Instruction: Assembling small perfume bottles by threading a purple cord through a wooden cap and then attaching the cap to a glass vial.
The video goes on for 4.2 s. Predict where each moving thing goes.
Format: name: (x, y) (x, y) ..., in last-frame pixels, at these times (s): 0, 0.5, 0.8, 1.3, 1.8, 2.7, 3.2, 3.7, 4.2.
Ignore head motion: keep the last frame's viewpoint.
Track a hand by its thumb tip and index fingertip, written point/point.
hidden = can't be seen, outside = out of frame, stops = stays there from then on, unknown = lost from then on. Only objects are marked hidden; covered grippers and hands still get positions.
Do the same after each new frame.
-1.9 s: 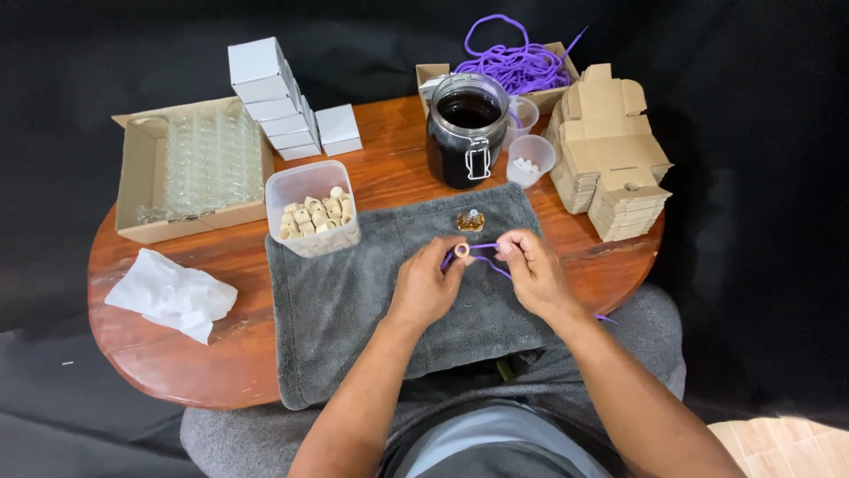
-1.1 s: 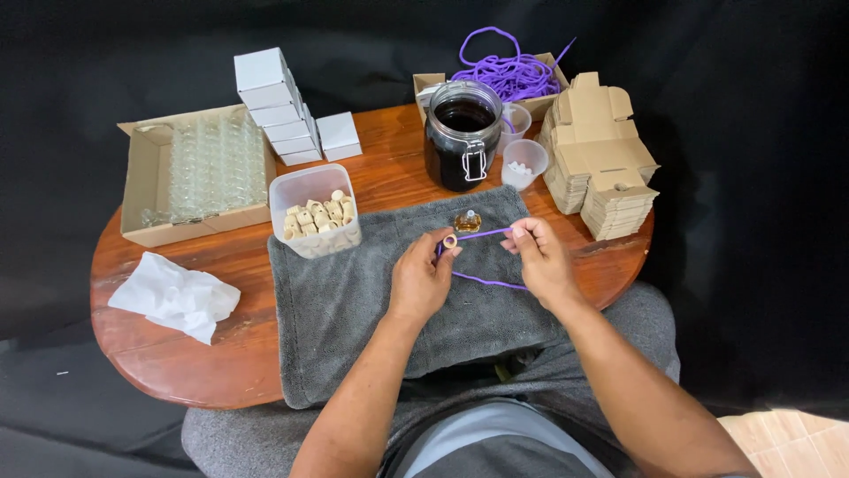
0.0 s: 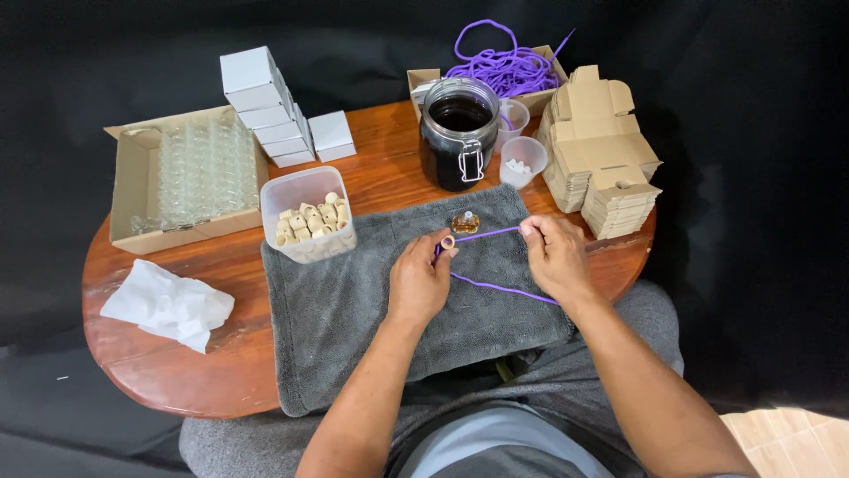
purple cord: (478, 235) (480, 234) (481, 232) (483, 230) (485, 228) (486, 227) (486, 226) (486, 233) (481, 257)
left hand: (453, 250)/(447, 232) (450, 251)/(445, 234) (450, 250)/(443, 233) (449, 248)/(441, 232) (448, 246)/(439, 231) (444, 246)/(437, 230) (443, 246)/(434, 231) stops
right hand: (526, 229)/(522, 230) (538, 223)/(530, 224) (542, 220)/(535, 221) (556, 216)/(546, 216) (560, 215)/(552, 214) (569, 213)/(560, 211) (572, 213)/(563, 211) (560, 234)/(556, 232) (545, 291)/(544, 286)

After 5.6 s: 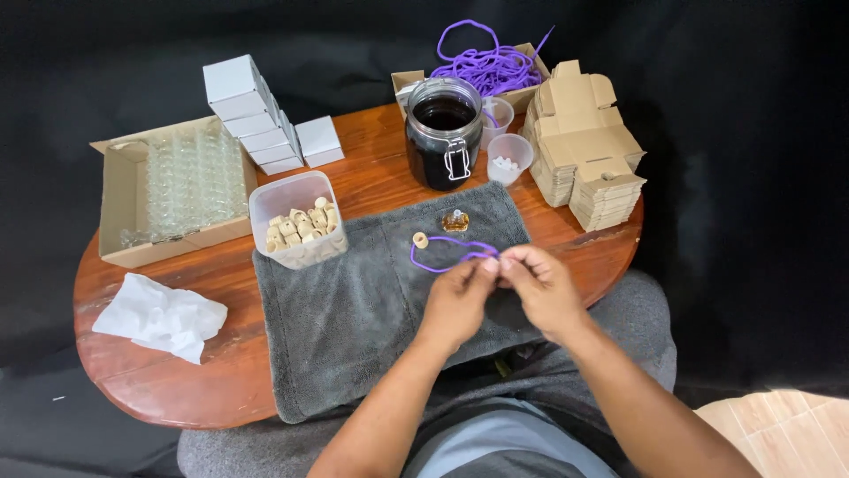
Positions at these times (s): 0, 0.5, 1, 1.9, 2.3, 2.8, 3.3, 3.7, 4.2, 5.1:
wooden bottle cap: (419, 240) (419, 240) (419, 240) (419, 240) (419, 240) (419, 240) (419, 240) (417, 238) (411, 229) (414, 161)
purple cord: (458, 243) (448, 238) (450, 241) (449, 240) (449, 241) (450, 241) (452, 243) (464, 258) (453, 251) (441, 232)
left hand: (495, 263)/(499, 260) (468, 242)/(477, 239) (481, 245)/(486, 244) (476, 245)/(485, 244) (478, 247)/(485, 244) (479, 249)/(485, 246) (481, 254)/(495, 251) (456, 238)/(479, 237) (431, 217)/(452, 221) (411, 176)/(430, 187)
right hand: (504, 259)/(496, 258) (491, 255)/(483, 248) (483, 258)/(476, 258) (480, 260)/(470, 263) (475, 265)/(469, 270) (476, 266)/(469, 271) (479, 270)/(470, 278) (475, 276)/(473, 286) (472, 280)/(472, 290) (473, 285)/(471, 295)

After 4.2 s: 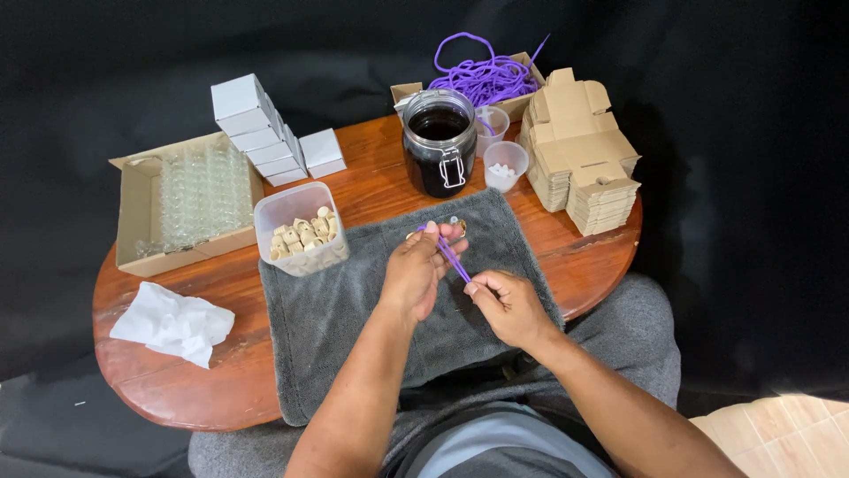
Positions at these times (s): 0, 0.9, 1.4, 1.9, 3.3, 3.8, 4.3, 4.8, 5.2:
wooden bottle cap: (411, 236) (411, 171) (426, 154) (476, 191) (523, 249) (504, 243) (507, 249) (507, 250) (449, 217)
purple cord: (452, 258) (439, 239) (444, 229) (469, 265) (510, 258) (495, 255) (499, 261) (500, 261) (474, 283)
left hand: (430, 225)/(451, 228) (408, 186)/(427, 196) (418, 166)/(439, 179) (468, 201)/(485, 219) (510, 271)/(519, 295) (501, 265)/(515, 286) (504, 270)/(517, 291) (502, 272)/(510, 293) (460, 240)/(477, 247)
right hand: (471, 286)/(471, 296) (471, 291)/(470, 300) (471, 292)/(469, 297) (487, 280)/(490, 243) (526, 254)/(507, 244) (526, 237)/(505, 222) (510, 249)/(500, 231) (509, 250)/(498, 234) (480, 282)/(477, 240)

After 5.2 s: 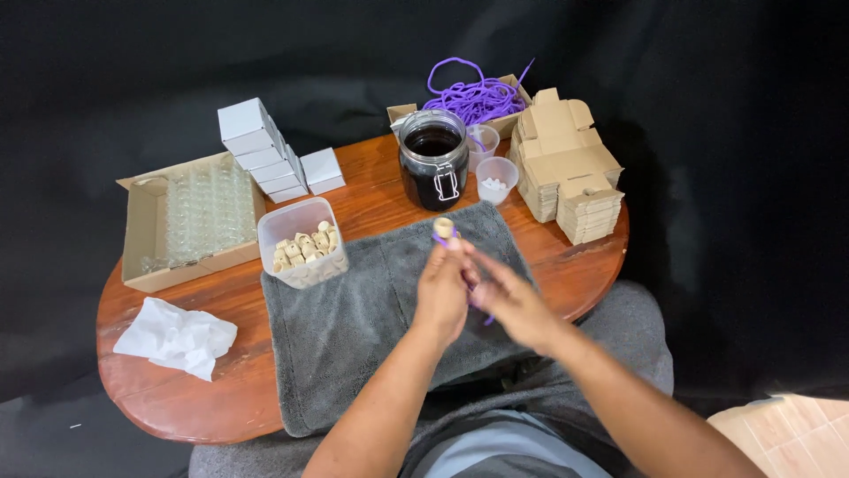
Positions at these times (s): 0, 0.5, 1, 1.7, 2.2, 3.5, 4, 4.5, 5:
wooden bottle cap: (443, 227) (378, 235) (389, 239) (402, 255) stops
purple cord: (468, 289) (427, 269) (431, 256) (439, 246) (451, 250) (454, 274) stops
clear plastic tub of wooden caps: (302, 244) (302, 244) (302, 244) (302, 244) (303, 242) (432, 279) (431, 279) (429, 279) (390, 254)
left hand: (454, 249)/(470, 255) (387, 238)/(402, 233) (399, 239)/(412, 233) (395, 273)/(394, 257) (318, 278)/(305, 255) (451, 322)/(436, 297) (464, 340)/(449, 283) (434, 327)/(425, 294) (405, 298)/(393, 283)
right hand: (474, 289)/(470, 249) (498, 289)/(490, 279) (460, 291)/(454, 262) (497, 274)/(486, 259) (493, 278)/(488, 262) stops

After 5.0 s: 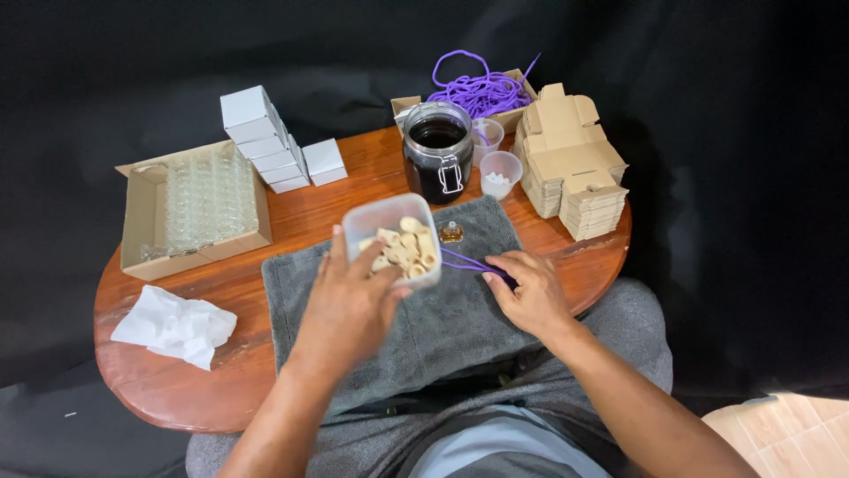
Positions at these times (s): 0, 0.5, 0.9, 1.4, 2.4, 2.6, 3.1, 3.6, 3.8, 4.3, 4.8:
purple cord: (462, 262) (462, 262) (437, 254) (449, 261) (484, 267) stops
clear plastic tub of wooden caps: (393, 244) (369, 224) (360, 219) (367, 223) (398, 238) (399, 241) (396, 242) (396, 241) (397, 242) (396, 243) (387, 250)
left hand: (407, 288)/(395, 274) (387, 259)/(379, 243) (381, 256)/(373, 240) (385, 259)/(380, 245) (437, 282)/(400, 227) (432, 284)/(389, 241) (431, 284)/(395, 235) (431, 285)/(398, 240) (434, 288)/(415, 237) (433, 287)/(405, 245) (366, 232)/(381, 221)
right hand: (490, 274)/(485, 258) (487, 274)/(482, 260) (486, 272)/(482, 266) (499, 272)/(495, 259) (430, 278)/(422, 272) (429, 279)/(423, 275) (424, 278)/(425, 277) (425, 277)/(422, 277) (427, 276)/(424, 277) (428, 277)/(425, 278) (419, 278)/(418, 264)

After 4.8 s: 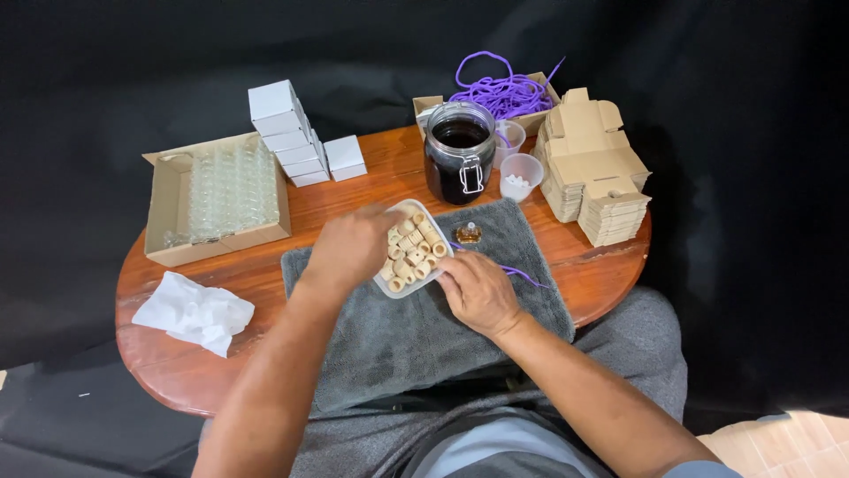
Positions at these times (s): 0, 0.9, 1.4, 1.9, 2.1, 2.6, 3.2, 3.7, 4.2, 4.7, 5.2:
left hand: (386, 229)/(402, 219) (427, 266)/(427, 233) (431, 255)/(419, 228) (433, 256)/(415, 230) (433, 257)/(411, 232) (420, 258)/(408, 231) (417, 263)/(397, 257) (402, 248)/(403, 225) (394, 247)/(386, 229) (399, 229)/(399, 228) (401, 237)/(399, 244)

